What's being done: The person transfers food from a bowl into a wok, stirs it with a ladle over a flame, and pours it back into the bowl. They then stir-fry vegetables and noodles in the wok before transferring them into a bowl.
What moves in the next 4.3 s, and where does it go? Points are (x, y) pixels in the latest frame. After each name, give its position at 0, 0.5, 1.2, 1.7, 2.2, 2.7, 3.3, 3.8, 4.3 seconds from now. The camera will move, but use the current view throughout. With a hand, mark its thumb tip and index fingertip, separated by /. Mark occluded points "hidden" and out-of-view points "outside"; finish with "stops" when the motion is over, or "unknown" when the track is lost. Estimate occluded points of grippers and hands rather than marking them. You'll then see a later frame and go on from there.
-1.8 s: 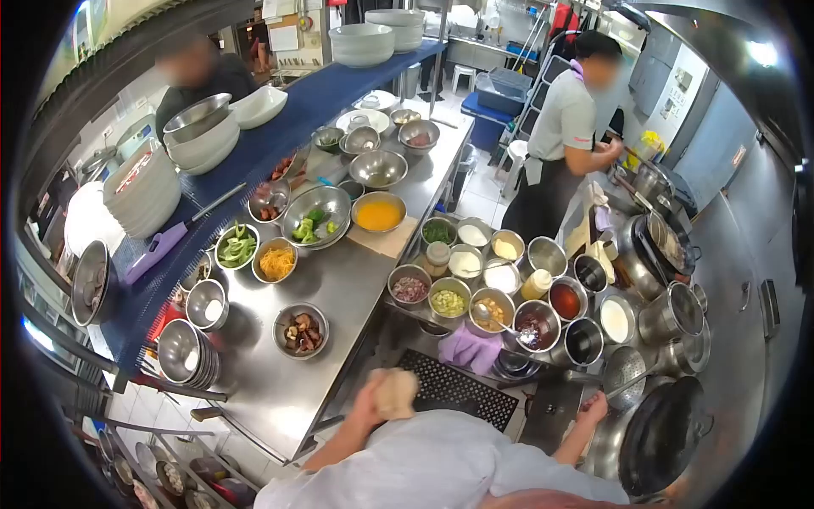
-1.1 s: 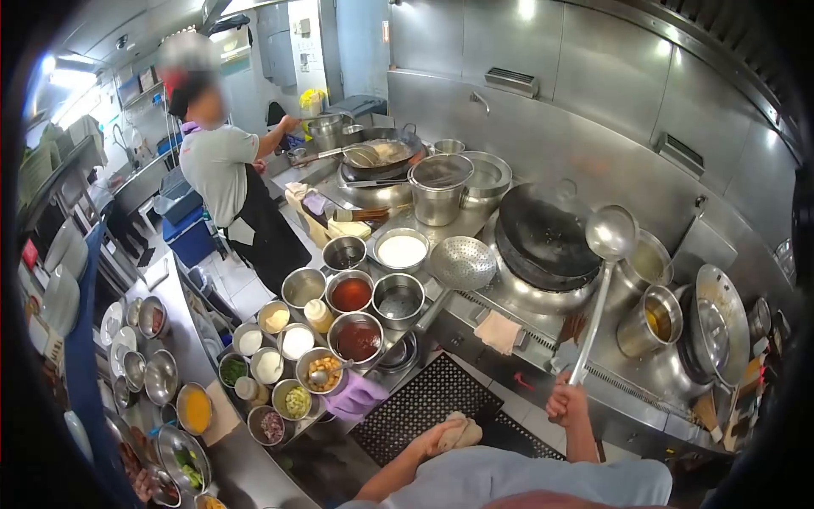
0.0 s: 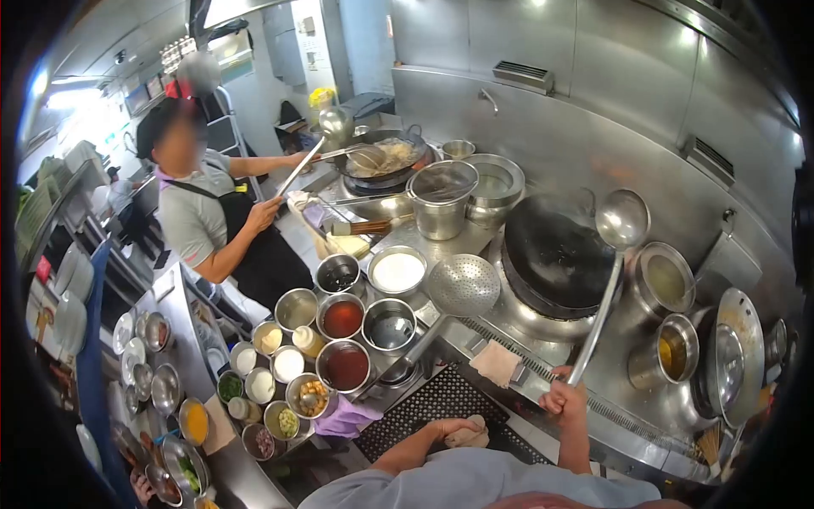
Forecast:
long steel ladle: (617, 267) (691, 375) (676, 364) (694, 354) (627, 275) (599, 272) (592, 261) (339, 350) (236, 462)
beige folded cloth: (467, 434) (455, 431) (371, 448) (399, 426) (387, 433) (509, 413) (530, 422) (404, 472) (303, 503)
left hand: (478, 427)/(483, 436) (463, 429)/(462, 436) (380, 446)/(387, 437) (408, 430)/(399, 415) (396, 435)/(383, 421) (505, 427)/(509, 405) (524, 436)/(526, 423) (385, 456)/(406, 453) (284, 506)/(288, 498)
right hand: (557, 385)/(556, 373) (623, 443)/(632, 435) (673, 397)/(670, 400) (683, 393)/(679, 385) (619, 344)/(622, 333) (591, 350)/(591, 335) (600, 353)/(588, 335) (439, 438)/(426, 443) (330, 484)/(324, 483)

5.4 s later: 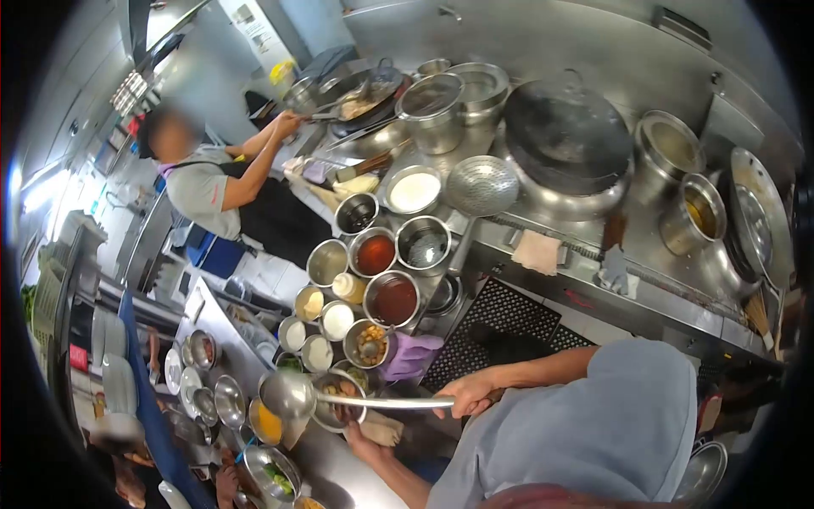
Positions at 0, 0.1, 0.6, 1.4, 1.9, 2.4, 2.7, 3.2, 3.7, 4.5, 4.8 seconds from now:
long steel ladle: (341, 401) (353, 361) (492, 102) (497, 69) (506, 67) (571, 72) (615, 114) (685, 160) (662, 148) (636, 170) (600, 139)
beige folded cloth: (382, 429) (384, 407) (497, 302) (488, 282) (459, 235) (533, 145) (557, 153) (554, 153) (548, 138) (523, 138) (485, 214)
small steel bowl: (337, 401) (341, 372) (478, 246) (474, 229) (455, 180) (534, 110) (569, 123) (577, 123) (575, 116) (533, 93) (487, 153)
left hand: (355, 424)/(352, 413) (358, 400)/(357, 390) (477, 282)/(473, 278) (472, 259)/(470, 259) (448, 209)/(451, 213) (526, 121)/(527, 127) (552, 131)/(555, 135) (561, 127)/(556, 125) (557, 117)/(556, 121) (521, 113)/(515, 113) (476, 181)/(467, 180)
right hand: (464, 420)/(447, 419) (477, 410)/(461, 407) (554, 207)/(535, 200) (512, 96)/(514, 100) (521, 68)/(517, 75) (616, 107)/(600, 106) (652, 171)/(639, 164) (698, 220)/(690, 211) (684, 217)/(674, 206) (645, 255)/(647, 240) (618, 202)/(614, 190)

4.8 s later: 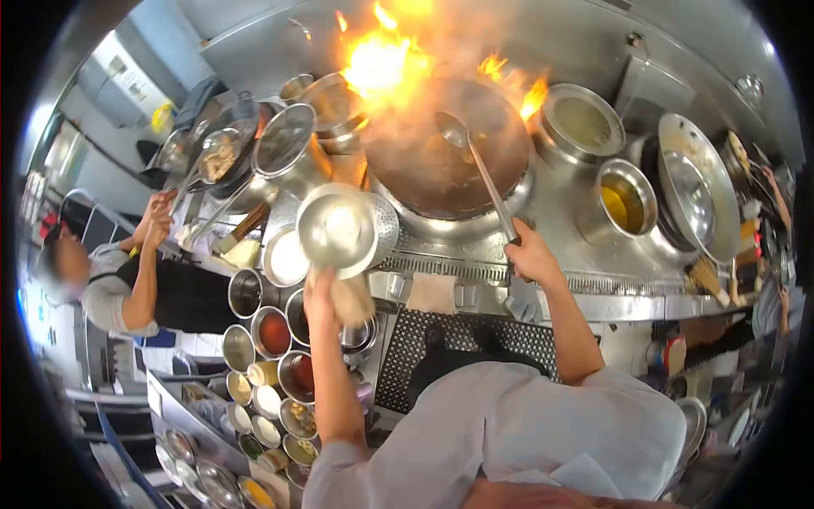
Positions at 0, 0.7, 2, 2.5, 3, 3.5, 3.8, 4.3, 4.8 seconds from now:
long steel ladle: (482, 169) (483, 194) (472, 213) (504, 151) (490, 169) (468, 178) (493, 167) (462, 184) (478, 173)
beige folded cloth: (352, 300) outside (434, 465) (408, 428) (421, 283) (454, 215) stops
small steel bowl: (337, 230) outside outside hidden hidden hidden hidden hidden hidden
left hand: (331, 270)/(327, 261) outside (432, 453)/(432, 446) (408, 440)/(408, 431) (438, 298)/(416, 265) (465, 234)/(443, 200) (457, 233)/(436, 200) (455, 233)/(435, 200) (461, 231)/(441, 197)
right hand: (512, 249)/(506, 229) (513, 240)/(510, 212) (477, 282)/(481, 253) (508, 198)/(508, 195) (505, 230)/(504, 223) (492, 241)/(492, 236) (506, 231)/(504, 225) (482, 242)/(477, 231) (494, 248)/(493, 235)

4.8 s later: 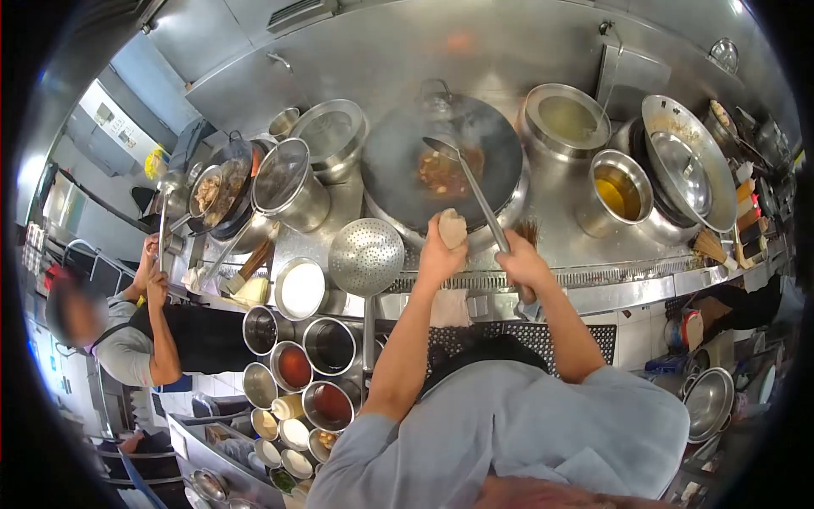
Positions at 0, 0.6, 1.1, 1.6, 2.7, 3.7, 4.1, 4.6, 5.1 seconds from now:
long steel ladle: (474, 186) (482, 177) (468, 170) (409, 199) (313, 300) (295, 307) (330, 298) (484, 182) (482, 201)
beige folded cloth: (452, 229) (459, 228) (458, 244) (360, 378) (296, 323) (299, 380) (386, 403) (448, 345) (431, 243)
left hand: (466, 245)/(441, 214) (474, 241)/(450, 212) (470, 261)/(446, 227) (340, 373)/(348, 352) (279, 320)/(287, 313) (277, 380)/(297, 360) (363, 411)/(385, 386) (432, 347)/(451, 330) (416, 225)/(432, 230)
right hand: (499, 256)/(497, 244) (512, 246)/(506, 232) (508, 221)/(506, 212) (450, 284)/(442, 270) (368, 335)/(368, 321) (353, 354)/(352, 345) (385, 317)/(378, 320) (519, 235)/(513, 228) (516, 247)/(508, 238)

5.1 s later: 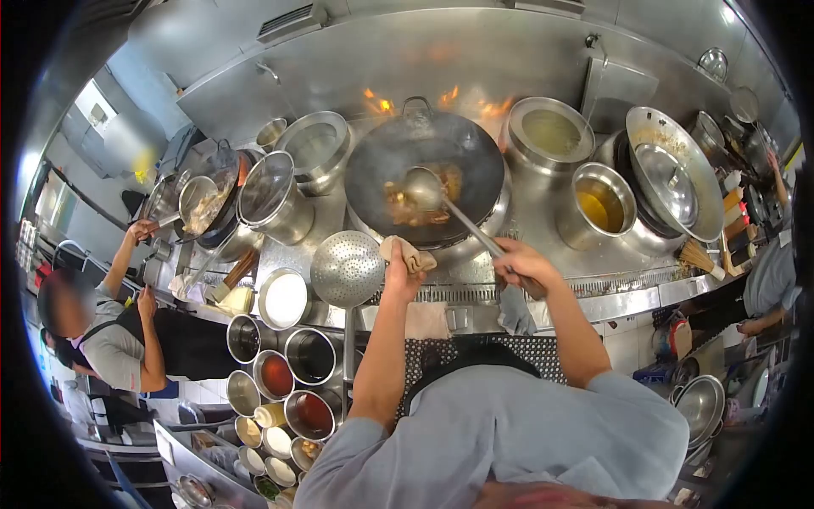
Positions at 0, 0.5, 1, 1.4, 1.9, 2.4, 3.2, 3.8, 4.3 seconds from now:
long steel ladle: (459, 215) (453, 217) (461, 215) (450, 220) (457, 219) (449, 202) (445, 220) (383, 224) (364, 275)
beige folded cloth: (410, 256) (408, 247) (408, 253) (406, 248) (403, 245) (405, 243) (474, 354) (486, 350) (338, 417)
left hand: (394, 238)/(411, 244) (417, 243)/(409, 243) (418, 256)/(416, 255) (414, 249)/(411, 248) (415, 243)/(406, 242) (416, 240)/(412, 242) (473, 367)/(470, 344) (488, 361)/(482, 355) (333, 420)/(338, 404)
right hand: (492, 261)/(485, 252) (484, 272)/(475, 246) (491, 271)/(482, 242) (480, 266)/(474, 239) (481, 265)/(476, 242) (476, 244)/(474, 217) (481, 244)/(469, 242) (454, 259)/(431, 250) (416, 317)/(403, 290)

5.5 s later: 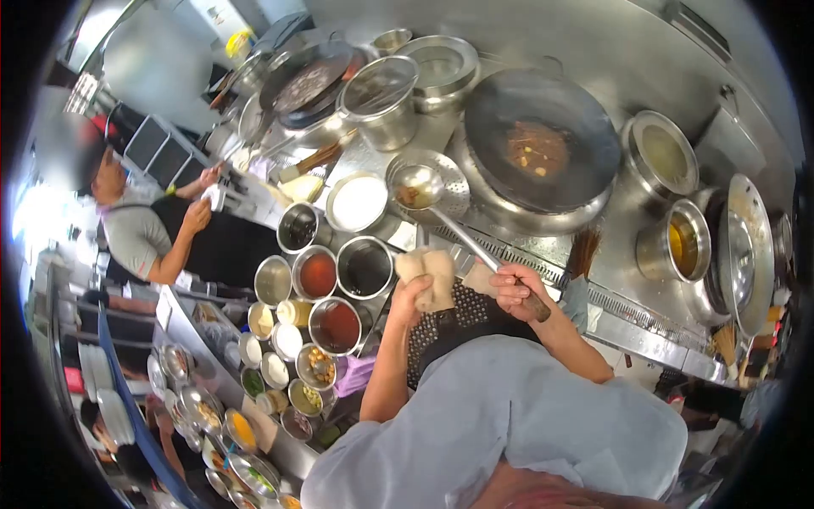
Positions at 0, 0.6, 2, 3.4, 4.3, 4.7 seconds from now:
long steel ladle: (452, 225) (585, 151) (638, 75) (375, 199) (596, 161) (594, 174)
beige folded cloth: (427, 277) (415, 290) (445, 327) (421, 307) (518, 205) (524, 218)
left hand: (427, 279)/(431, 267) (411, 288)/(417, 277) (425, 321)/(448, 313) (408, 303)/(441, 301) (513, 184)/(526, 198) (528, 209)/(536, 215)
right hand: (502, 272)/(482, 259) (589, 214)/(593, 185) (632, 153)/(638, 138) (421, 263)/(418, 252) (592, 211)/(591, 205) (599, 240)/(597, 231)

